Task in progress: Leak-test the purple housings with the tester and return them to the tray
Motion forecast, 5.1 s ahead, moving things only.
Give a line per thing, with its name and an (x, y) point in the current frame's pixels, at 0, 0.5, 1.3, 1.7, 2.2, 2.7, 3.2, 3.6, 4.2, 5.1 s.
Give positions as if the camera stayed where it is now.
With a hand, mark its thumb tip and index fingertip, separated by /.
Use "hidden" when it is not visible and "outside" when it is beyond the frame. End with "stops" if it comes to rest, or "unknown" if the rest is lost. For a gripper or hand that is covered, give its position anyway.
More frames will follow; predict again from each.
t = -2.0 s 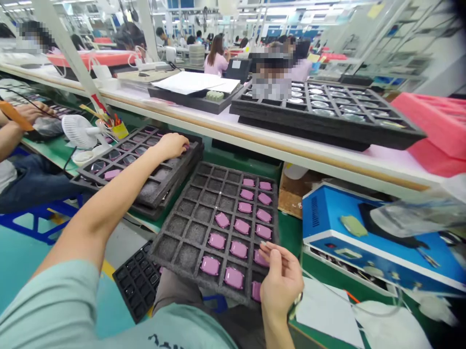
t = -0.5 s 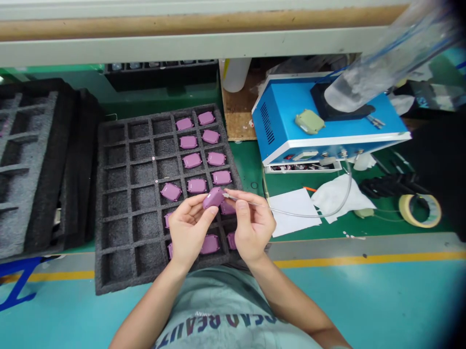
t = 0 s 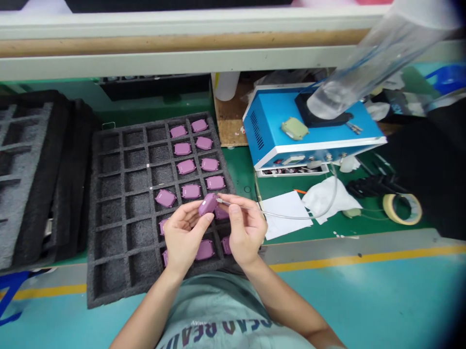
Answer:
purple housing: (208, 204) (205, 203) (205, 202) (205, 202) (205, 202) (205, 203) (205, 203) (205, 202) (206, 202) (163, 178)
metal test nozzle on clear hose: (222, 200) (223, 199) (222, 199) (223, 199) (223, 199) (222, 199) (222, 199) (222, 199) (223, 199) (212, 219)
left hand: (213, 214)/(204, 203) (214, 213)/(203, 201) (214, 214)/(204, 201) (213, 214)/(203, 201) (213, 213)/(203, 201) (213, 214)/(204, 201) (214, 213)/(204, 202) (214, 213)/(204, 201) (214, 214)/(205, 202) (67, 216)/(74, 200)
right hand: (234, 207)/(229, 202) (233, 204)/(228, 200) (233, 204)/(228, 199) (233, 203)/(228, 199) (233, 204)/(227, 199) (233, 204)/(227, 199) (233, 204)/(227, 199) (233, 203)/(227, 199) (233, 203)/(227, 199) (222, 220)/(222, 215)

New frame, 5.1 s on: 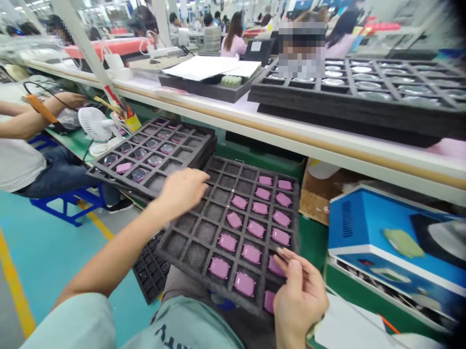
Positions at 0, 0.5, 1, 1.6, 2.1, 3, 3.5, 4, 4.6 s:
purple housing: (138, 174) (138, 165) (281, 232) stops
metal test nozzle on clear hose: (282, 253) (280, 256) (301, 252) (295, 243) stops
left hand: (200, 185)/(203, 179) (139, 173)/(145, 165) (282, 238)/(271, 227) (281, 241)/(274, 227) stops
right hand: (295, 259)/(291, 257) (295, 261)/(292, 259) (315, 262)/(308, 254) (305, 255)/(301, 247) (305, 254)/(301, 247) (305, 255)/(301, 249) (305, 253)/(300, 248) (305, 251)/(301, 245) (305, 251)/(301, 244)

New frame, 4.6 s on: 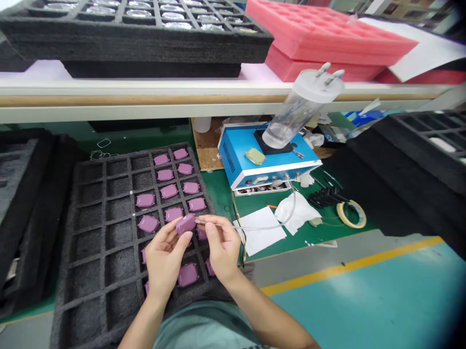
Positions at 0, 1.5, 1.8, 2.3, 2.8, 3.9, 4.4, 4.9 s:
purple housing: (186, 224) (185, 223) (186, 223) (184, 224) (145, 188) (145, 182) stops
purple housing: hidden hidden hidden hidden outside (175, 231) (192, 225) (192, 225)
metal test nozzle on clear hose: (201, 222) (201, 222) (201, 222) (200, 223) (197, 239) (202, 233) (206, 221) (206, 221)
left hand: (192, 231)/(183, 218) (191, 231)/(182, 218) (192, 231)/(182, 218) (191, 234)/(182, 220) (139, 188)/(141, 182) (176, 237)/(171, 224) (196, 232)/(190, 219) (196, 232)/(189, 220)
right hand: (209, 224)/(204, 221) (209, 223)/(203, 220) (209, 224)/(202, 221) (208, 225)/(202, 222) (209, 236)/(204, 233) (216, 231)/(212, 227) (216, 225)/(212, 220) (216, 225)/(212, 221)

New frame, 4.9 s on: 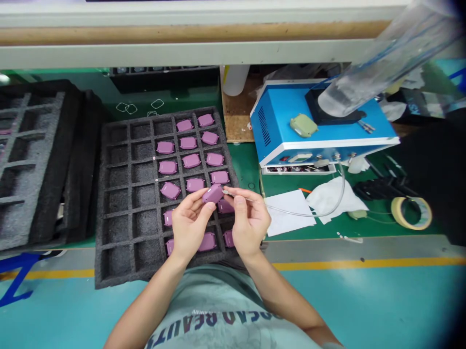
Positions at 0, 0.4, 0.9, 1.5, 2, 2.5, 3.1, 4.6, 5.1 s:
purple housing: (213, 194) (213, 194) (214, 195) (212, 193) (211, 192) (210, 192) (210, 193) (152, 134) (164, 132)
metal test nozzle on clear hose: (228, 192) (228, 191) (229, 193) (228, 191) (228, 189) (228, 190) (228, 190) (214, 208) (214, 218)
left hand: (216, 202)/(209, 189) (216, 203)/(209, 189) (217, 204)/(210, 190) (217, 201)/(208, 189) (216, 201)/(207, 189) (215, 201)/(207, 188) (215, 202)/(207, 189) (150, 126)/(149, 124) outside
right hand: (240, 197)/(235, 193) (240, 197)/(235, 193) (239, 197)/(234, 193) (239, 194)/(234, 191) (238, 194)/(232, 190) (238, 193)/(232, 190) (238, 194)/(233, 190) (231, 206)/(226, 204) (223, 216)/(225, 213)

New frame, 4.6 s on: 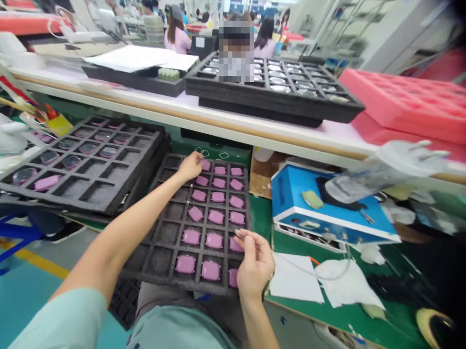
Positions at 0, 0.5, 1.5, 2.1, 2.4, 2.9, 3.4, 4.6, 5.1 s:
purple housing: (47, 181) (108, 194) (210, 215) (233, 220) stops
metal test nozzle on clear hose: (240, 235) (238, 242) (246, 236) (249, 226) stops
left hand: (209, 161)/(207, 159) (83, 181)/(84, 179) (220, 216)/(211, 209) (236, 224)/(226, 217) (237, 226)/(231, 216) stops
right hand: (255, 237)/(249, 235) (247, 242)/(247, 242) (255, 235)/(251, 233) (258, 233)/(254, 228) (257, 232)/(253, 227) (256, 232)/(252, 227) (257, 232)/(252, 227) (255, 228)/(250, 224) (254, 228)/(250, 224)

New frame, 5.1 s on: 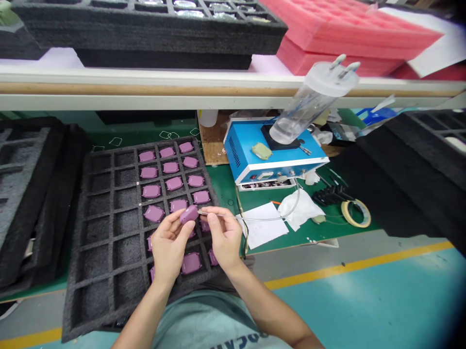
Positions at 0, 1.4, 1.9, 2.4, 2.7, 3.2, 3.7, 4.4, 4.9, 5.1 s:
purple housing: (189, 214) (191, 214) (130, 269) (134, 287) stops
purple housing: outside outside outside outside (42, 235) (188, 219) (194, 219) stops
metal test nozzle on clear hose: (204, 212) (205, 213) (205, 227) (198, 236) (199, 235) (206, 224) (204, 216) stops
left hand: (195, 221)/(185, 209) (195, 221)/(185, 210) (128, 273)/(127, 257) (13, 300)/(1, 287) unknown
right hand: (211, 214)/(205, 212) (211, 213)/(206, 211) (214, 225)/(213, 223) (205, 234)/(207, 229) (206, 234)/(208, 230) (217, 220)/(216, 217) (214, 219)/(210, 216) stops

